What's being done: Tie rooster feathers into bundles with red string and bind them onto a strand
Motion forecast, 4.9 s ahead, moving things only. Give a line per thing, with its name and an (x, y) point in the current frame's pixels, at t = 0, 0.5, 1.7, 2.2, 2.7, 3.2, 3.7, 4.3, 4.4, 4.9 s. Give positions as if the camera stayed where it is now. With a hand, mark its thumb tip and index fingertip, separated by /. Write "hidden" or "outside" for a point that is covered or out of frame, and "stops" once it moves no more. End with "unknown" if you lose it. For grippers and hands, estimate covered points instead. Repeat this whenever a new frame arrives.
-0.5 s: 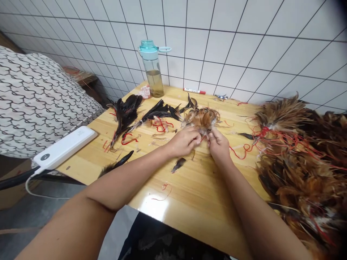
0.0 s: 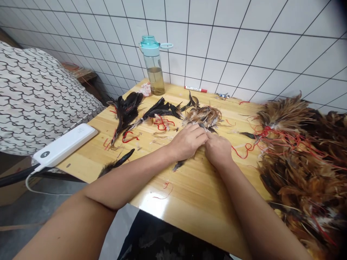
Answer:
left hand: (205, 140)/(204, 142) (197, 134)/(197, 136) (207, 131)/(201, 133) (207, 129)/(200, 131) (206, 133)/(200, 132) (200, 134)/(205, 136) (202, 136)/(204, 140) (200, 135)/(203, 134) (200, 135)/(205, 134) (203, 136)/(205, 135)
right hand: (206, 141)/(203, 143) (203, 133)/(204, 143) (199, 139)/(202, 140) (200, 139)/(203, 141) (200, 137)/(202, 138) (200, 139)/(201, 139) (200, 142)/(204, 142) (200, 138)/(204, 143) stops

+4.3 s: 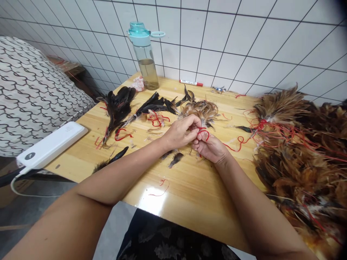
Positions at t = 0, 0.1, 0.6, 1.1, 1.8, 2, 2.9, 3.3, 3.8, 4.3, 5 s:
short red string: (203, 134) (203, 134) (201, 135) (200, 133) (200, 130) (198, 130) (196, 131) (193, 129) (195, 135) stops
left hand: (195, 130)/(199, 129) (196, 130)/(201, 129) (199, 131)/(201, 130) (196, 129)/(203, 130) (194, 126)/(200, 124) (193, 125)/(198, 126) (191, 127)/(196, 127) (187, 126)/(192, 127) (192, 131)/(196, 133) stops
right hand: (196, 133)/(200, 138) (195, 133)/(201, 138) (196, 133)/(202, 134) (192, 133)/(197, 134) (194, 130)/(197, 135) (194, 130)/(195, 135) (194, 128)/(191, 133) (205, 127)/(205, 127) (198, 133)/(196, 133) (198, 132)/(197, 132) (199, 133)/(198, 134)

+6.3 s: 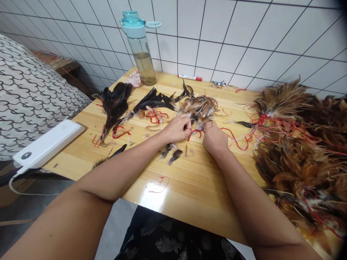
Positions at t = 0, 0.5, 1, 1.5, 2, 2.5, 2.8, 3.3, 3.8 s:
short red string: (195, 132) (195, 131) (192, 130) (195, 130) (195, 125) (196, 128) (195, 130) stops
left hand: (189, 130)/(188, 131) (188, 128)/(189, 129) (188, 126)/(188, 126) (193, 127)/(192, 126) (193, 124)/(191, 122) (193, 126)/(192, 125) (193, 127)/(192, 126) (191, 127)/(191, 126) (197, 128)/(195, 126)
right hand: (207, 131)/(205, 128) (207, 130)/(206, 128) (200, 130)/(201, 128) (202, 130)/(203, 129) (199, 129)/(200, 127) (201, 127)/(197, 133) (201, 129)/(200, 133) (200, 130)/(200, 133) (203, 127)/(201, 128)

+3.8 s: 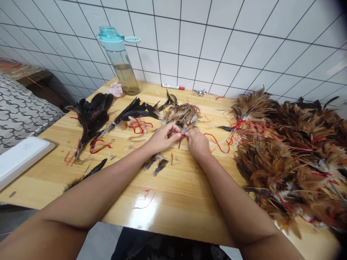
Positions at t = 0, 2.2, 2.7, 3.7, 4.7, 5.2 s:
small brown feather bundle: (188, 121) hidden (235, 111) hidden hidden hidden
short red string: (181, 138) (170, 124) (168, 128) (178, 127) (186, 140) (187, 144)
left hand: (181, 135)/(179, 133) (172, 125)/(169, 120) (174, 126)/(170, 122) (177, 129)/(174, 125) (183, 141)/(185, 140) (192, 154)/(190, 152)

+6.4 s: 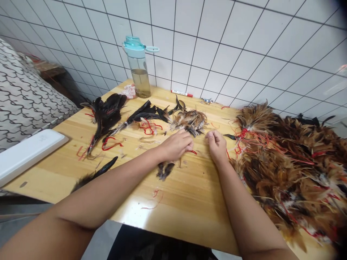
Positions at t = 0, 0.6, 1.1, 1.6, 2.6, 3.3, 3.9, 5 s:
small dark feather: (181, 141) (181, 141) (181, 141) (181, 141) (182, 140) (184, 127) (185, 132) (176, 129)
left hand: (192, 146)/(189, 149) (184, 131)/(184, 134) (193, 139)/(194, 138) (184, 128)/(183, 130) (179, 145)/(177, 144) (185, 135)/(184, 130) (191, 141)/(190, 139) (187, 133)/(185, 132)
right hand: (207, 132)/(206, 139) (193, 137)/(192, 143) (188, 138)/(191, 147) (187, 140)/(187, 139) (193, 136)/(191, 140) (189, 138)/(186, 142) (186, 140)/(183, 146) (327, 195)/(337, 204)

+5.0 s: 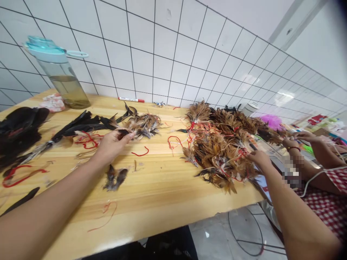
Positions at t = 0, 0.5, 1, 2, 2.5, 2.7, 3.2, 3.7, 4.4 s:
long brown feather strand with black tip: (232, 123) (241, 116) (281, 43) (157, 34) (166, 53) (217, 70) hidden hidden (218, 124)
right hand: (245, 152)/(249, 156) (263, 141)/(263, 142) (286, 110)/(281, 114) (224, 113)/(218, 111) (218, 113)/(215, 111) (240, 120)/(238, 119) unknown

